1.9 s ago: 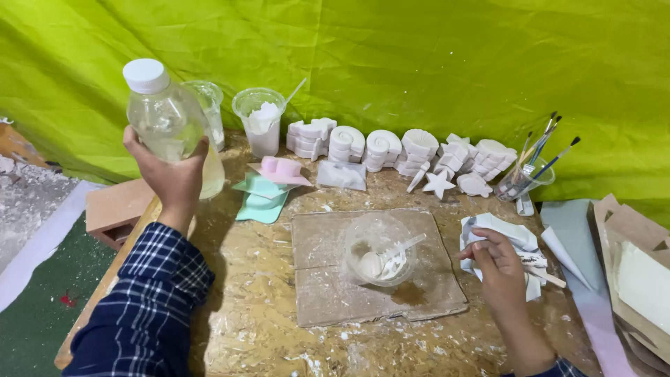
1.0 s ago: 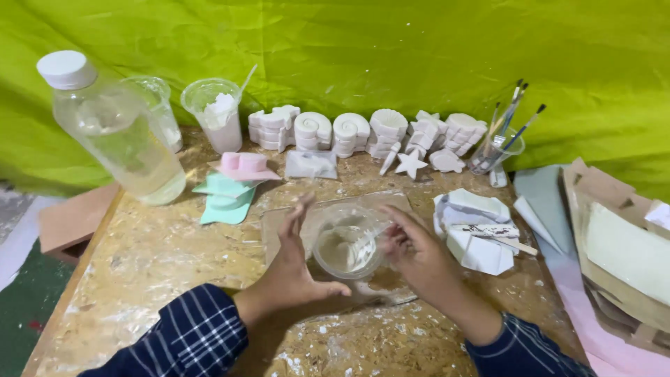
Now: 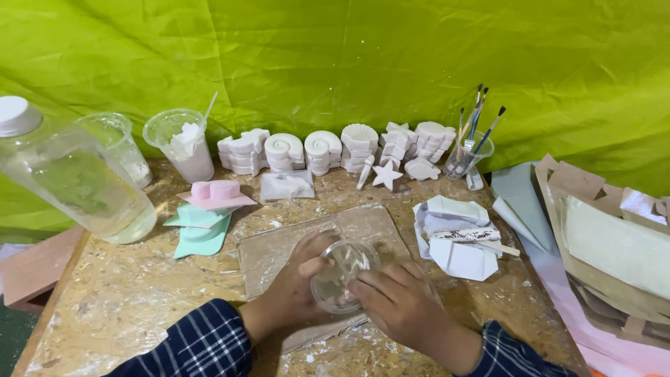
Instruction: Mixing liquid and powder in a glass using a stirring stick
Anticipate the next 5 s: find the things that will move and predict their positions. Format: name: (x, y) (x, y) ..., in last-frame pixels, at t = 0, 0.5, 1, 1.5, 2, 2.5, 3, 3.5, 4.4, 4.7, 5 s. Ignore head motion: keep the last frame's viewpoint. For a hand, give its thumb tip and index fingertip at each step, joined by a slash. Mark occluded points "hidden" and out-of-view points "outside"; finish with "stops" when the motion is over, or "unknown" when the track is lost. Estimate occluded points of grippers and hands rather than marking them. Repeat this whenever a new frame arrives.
clear plastic mixing cup: (343, 275) (343, 277) (344, 279) (349, 276) (353, 267) (350, 263) (352, 264) (350, 266) stops
left hand: (355, 315)/(349, 261) (359, 313)/(334, 264) (357, 316)/(349, 270) (357, 315)/(347, 261) (357, 304)/(346, 249) (351, 301)/(348, 244) (349, 305)/(348, 242) (349, 305)/(348, 241) (349, 307)/(348, 250) stops
right hand: (363, 299)/(353, 284) (368, 287)/(366, 277) (357, 306)/(340, 304) (361, 297)/(347, 292) (366, 296)/(354, 290) (363, 295)/(360, 286) (368, 295)/(366, 294) (365, 287)/(354, 281) (374, 294)/(356, 292) (370, 293)/(352, 284) (361, 297)/(353, 284)

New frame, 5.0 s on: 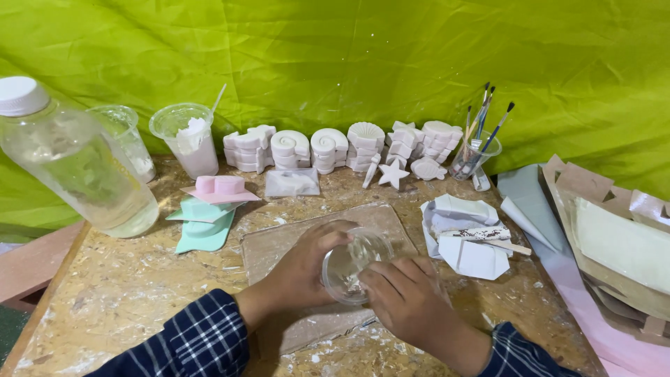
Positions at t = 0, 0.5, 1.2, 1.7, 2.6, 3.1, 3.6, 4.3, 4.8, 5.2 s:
clear plastic stirring spoon: (361, 270) (361, 274) (368, 265) (359, 275) (362, 277) (362, 279) (368, 271) (364, 272) (385, 265) (364, 274)
left hand: (358, 299)/(356, 237) (359, 298)/(355, 240) (357, 297)/(356, 244) (356, 303)/(353, 243) (359, 306)/(357, 250) (357, 304)/(357, 254) (360, 302)/(359, 247) (360, 304)/(358, 251) (357, 303)/(351, 246) (357, 298)/(348, 244)
right hand: (370, 290)/(362, 276) (368, 287)/(361, 280) (379, 281)/(371, 270) (376, 292)/(359, 290) (377, 295)/(360, 288) (388, 292)/(362, 284) (376, 283)/(370, 268) (371, 288)/(363, 273) (396, 275)/(390, 263) (379, 290)/(364, 286)

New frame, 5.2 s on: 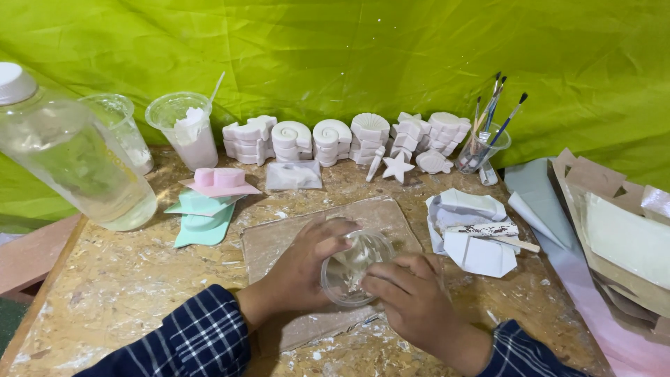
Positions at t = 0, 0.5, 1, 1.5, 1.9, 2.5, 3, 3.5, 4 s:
right hand: (382, 288)/(367, 283) (368, 293)/(354, 285) (383, 290)/(372, 288) (387, 288)/(366, 285) (381, 291)/(359, 280) (386, 287)/(369, 277) (382, 297)/(360, 288) (369, 286)/(363, 273) (375, 280)/(372, 264)

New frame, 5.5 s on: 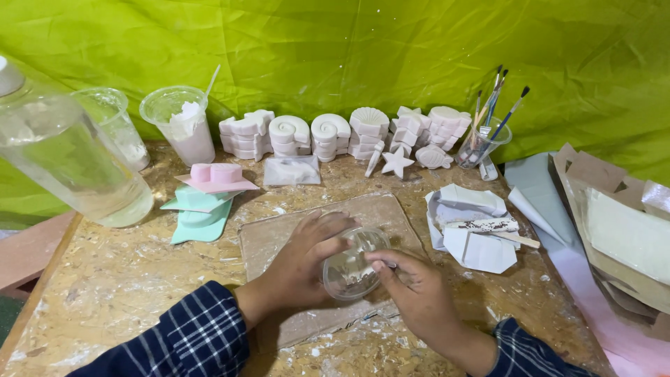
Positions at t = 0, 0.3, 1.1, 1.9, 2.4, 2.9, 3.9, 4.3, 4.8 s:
clear plastic stirring spoon: (373, 258) (377, 249) (365, 266) (365, 259) (355, 273) (350, 276) (367, 267) (362, 269) (368, 265)
left hand: (358, 299)/(352, 240) (355, 290)/(338, 236) (353, 296)/(341, 242) (351, 292)/(339, 240) (351, 292)/(340, 244) (351, 304)/(336, 241) (351, 308)/(346, 246) (353, 303)/(351, 249) (353, 299)/(345, 251)
right hand: (377, 271)/(367, 256) (391, 263)/(385, 249) (374, 278)/(367, 265) (387, 269)/(367, 267) (364, 285)/(356, 276) (367, 291)/(353, 288) (387, 277)/(371, 274) (377, 278)/(367, 274) (375, 277)/(370, 267)

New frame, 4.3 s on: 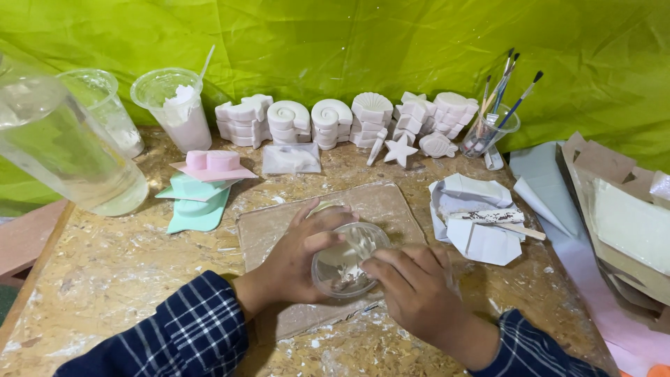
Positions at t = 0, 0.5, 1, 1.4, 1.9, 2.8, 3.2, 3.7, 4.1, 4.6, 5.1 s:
clear plastic stirring spoon: (364, 261) (371, 257) (385, 249) (373, 257) (367, 258) (371, 256) (372, 257) (365, 255) (366, 259) (372, 257) (366, 255)
left hand: (354, 295)/(354, 240) (354, 291)/(347, 243) (350, 285)/(342, 241) (350, 286)/(346, 234) (349, 281)/(337, 232) (350, 281)/(339, 235) (349, 280)/(340, 236) (351, 282)/(350, 233) (350, 282)/(347, 241) (350, 289)/(340, 238) (351, 286)/(344, 236)
right hand: (380, 271)/(369, 266) (378, 270)/(372, 259) (411, 258)/(401, 249) (392, 270)/(385, 259) (391, 275)/(383, 266) (393, 275)/(387, 268) (396, 274)/(387, 269) (381, 263)/(374, 263) (378, 270)/(375, 265) (389, 272)/(385, 267) (390, 262)/(376, 270)

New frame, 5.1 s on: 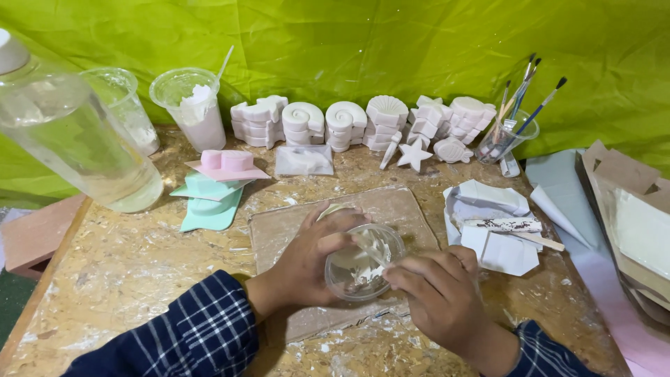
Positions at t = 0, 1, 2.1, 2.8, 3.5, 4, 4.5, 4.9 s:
clear plastic mixing cup: (363, 262) (366, 266) (366, 273) stops
clear plastic stirring spoon: (381, 262) (388, 265) (381, 275) (383, 268) (379, 268) (377, 271) (373, 276) (370, 277)
left hand: (365, 293)/(360, 242) (360, 310)/(363, 237) (364, 304)/(359, 259) (365, 312)/(362, 262) (364, 304)/(359, 258) stops
right hand: (405, 269)/(391, 277) (415, 275)/(401, 277) (398, 286)/(396, 286) (397, 277)/(389, 272) (405, 275)/(382, 276) (390, 283)/(377, 282) (393, 293)/(374, 287) (384, 294)/(368, 289)

